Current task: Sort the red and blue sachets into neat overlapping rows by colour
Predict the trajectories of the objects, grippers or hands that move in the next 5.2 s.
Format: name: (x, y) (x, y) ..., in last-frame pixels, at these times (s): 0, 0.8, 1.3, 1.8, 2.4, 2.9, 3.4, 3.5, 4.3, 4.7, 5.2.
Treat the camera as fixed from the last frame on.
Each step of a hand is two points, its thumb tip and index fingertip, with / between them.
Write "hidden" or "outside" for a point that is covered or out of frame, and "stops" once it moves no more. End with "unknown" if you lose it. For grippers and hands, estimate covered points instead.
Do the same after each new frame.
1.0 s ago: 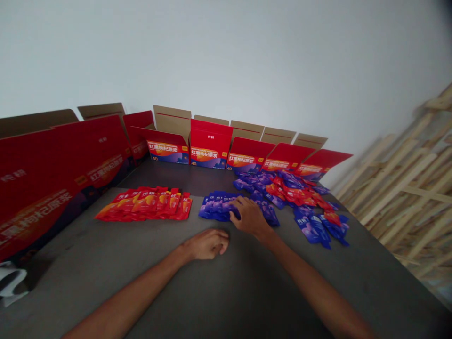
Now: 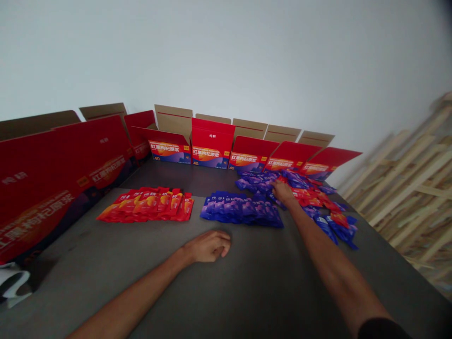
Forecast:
blue sachet: (274, 194) (252, 207) (247, 208) (245, 208) (244, 208) (244, 208) hidden hidden hidden hidden hidden
blue sachet: hidden hidden hidden hidden (222, 189) (222, 189) (225, 189) (224, 189) (228, 194) (231, 204) (229, 207)
left hand: (217, 251)/(221, 259) (217, 250)/(222, 258) (217, 250)/(222, 259) (218, 250)/(222, 258) (218, 250)/(222, 258) (218, 242)/(221, 252) (220, 199)/(224, 194) (221, 198)/(226, 196) (217, 202)/(223, 202) (219, 215)/(226, 213) (219, 215)/(227, 211)
right hand: (275, 189)/(270, 185) (256, 209)/(249, 207) (251, 215)/(246, 214) (249, 215)/(244, 212) (250, 215)/(243, 211) (250, 213)/(244, 208) (232, 191)/(229, 188) (229, 193)/(227, 189) (236, 188)/(234, 189) (238, 201)/(236, 201) (234, 212)/(232, 210)

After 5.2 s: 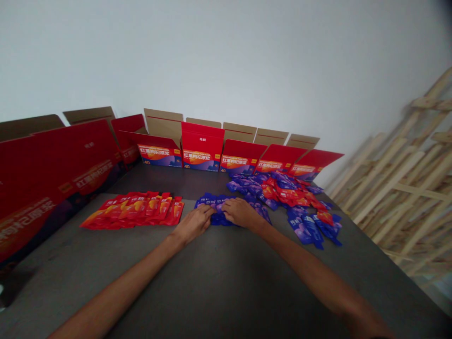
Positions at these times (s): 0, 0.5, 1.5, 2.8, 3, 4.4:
blue sachet: (219, 210) (219, 210) (227, 199) (211, 260) (208, 266) (204, 259)
left hand: (209, 218)/(217, 214) (210, 218)/(218, 214) (206, 217)/(219, 206) (201, 255)/(204, 241) (203, 259)/(202, 236) (205, 278)/(212, 252)
right hand: (225, 214)/(223, 212) (224, 216)/(220, 212) (233, 198)/(230, 200) (216, 281)/(215, 284) (207, 294)/(208, 294) (258, 283)/(263, 262)

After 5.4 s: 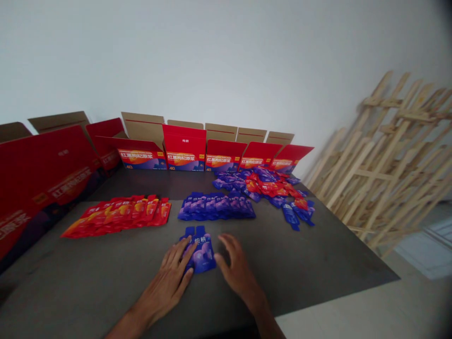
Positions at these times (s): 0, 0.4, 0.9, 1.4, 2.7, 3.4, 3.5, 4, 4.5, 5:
blue sachet: (290, 216) (289, 215) (289, 227) (282, 238) (242, 249) (212, 249) (212, 249) (216, 247) stops
blue sachet: hidden hidden hidden hidden (302, 216) (302, 216) (302, 216) (301, 212) (308, 218) (314, 226)
left hand: (191, 270)/(198, 245) (194, 273)/(205, 251) (194, 275)/(203, 253) (195, 274)/(204, 252) (195, 275)/(204, 252) (194, 274)/(205, 252) (193, 274)/(205, 252) (193, 280)/(213, 263) stops
right hand: (221, 254)/(221, 236) (286, 220)/(291, 213) (283, 231)/(291, 223) (290, 232)/(286, 234) (246, 268)/(241, 253) (221, 270)/(213, 257) (221, 272)/(214, 255) (294, 220)/(298, 214) (304, 229)/(305, 221) (304, 233)/(310, 228)

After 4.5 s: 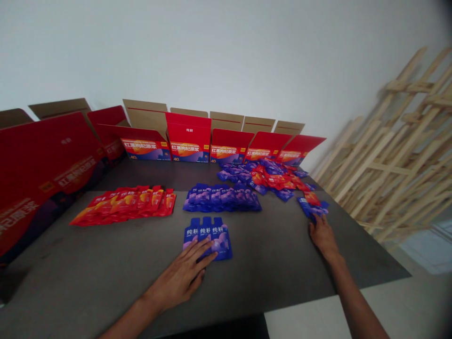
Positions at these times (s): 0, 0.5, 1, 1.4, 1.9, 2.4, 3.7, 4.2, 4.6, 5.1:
blue sachet: (316, 212) (322, 220) (309, 228) (266, 241) (258, 245) (250, 253) (243, 248) (239, 241) (235, 235) (235, 234)
left hand: (199, 269)/(219, 254) (199, 268)/(218, 254) (199, 269)/(219, 254) (199, 269)/(220, 254) (225, 269)/(234, 244) (254, 260)/(253, 260) (240, 241)/(235, 235) (235, 238)/(230, 222) (229, 251)/(230, 236) (228, 253)/(231, 237)
right hand: (310, 222)/(312, 214) (311, 226)/(317, 221) (302, 229)/(308, 225) (264, 251)/(262, 237) (250, 225)/(254, 232) (249, 231)/(249, 239) (246, 266)/(245, 266) (242, 264)/(240, 237) (241, 253)/(238, 234) (262, 233)/(260, 218)

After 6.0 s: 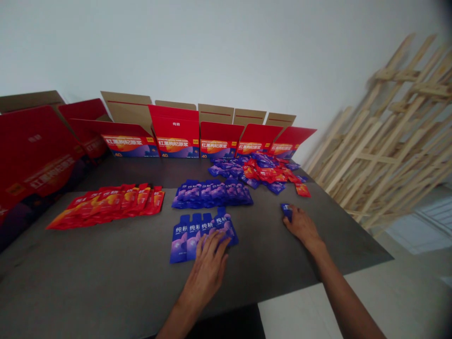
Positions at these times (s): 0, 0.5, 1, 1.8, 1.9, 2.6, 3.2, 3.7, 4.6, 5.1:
blue sachet: (288, 214) (275, 234) (262, 238) (243, 230) (242, 230) (236, 230) stops
blue sachet: (276, 187) (276, 187) (276, 187) (276, 187) (276, 187) (276, 187) (276, 187) (274, 192) (264, 229) (247, 228)
left hand: (223, 256)/(231, 241) (232, 280)/(252, 266) (228, 273)/(244, 254) (227, 265)/(235, 248) (227, 265)/(234, 248) (227, 264)/(232, 244) (227, 267)/(235, 245) (229, 279)/(246, 257) (234, 275)/(244, 251) (233, 276)/(244, 250)
right hand: (286, 217)/(288, 209) (276, 223)/(270, 228) (260, 228)/(254, 228) (249, 246)/(243, 230) (247, 245)/(241, 229) (241, 247)/(232, 233) (263, 216)/(258, 204) (272, 198)/(272, 188) (264, 242)/(261, 227) (250, 245)/(245, 231)

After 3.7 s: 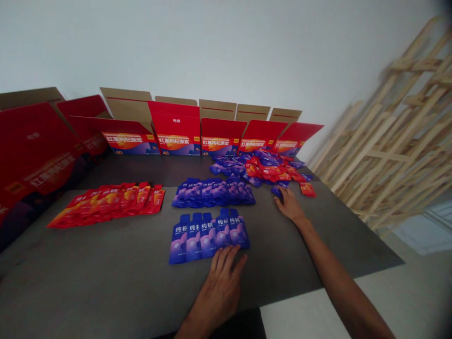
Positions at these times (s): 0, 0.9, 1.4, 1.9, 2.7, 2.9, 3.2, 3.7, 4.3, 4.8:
blue sachet: (278, 191) (267, 230) (249, 229) stops
blue sachet: hidden hidden hidden hidden (286, 220) (292, 233) (291, 228) (194, 235) stops
left hand: (230, 281)/(247, 259) (235, 276)/(246, 252) (234, 277)/(246, 251) (231, 283)/(250, 257) (234, 289)/(241, 299) (229, 283)/(227, 295) (200, 279)/(204, 283) (175, 260)/(174, 236) (178, 264)/(180, 238) (181, 264)/(182, 237)
right hand: (276, 197)/(276, 187) (267, 243)/(264, 227) (252, 246)/(247, 231) (269, 197)/(265, 192) (286, 235)/(284, 224) (288, 245)/(292, 238) (287, 232)/(295, 223) (190, 244)/(200, 222) (187, 245)/(194, 221) (210, 214)/(215, 201)

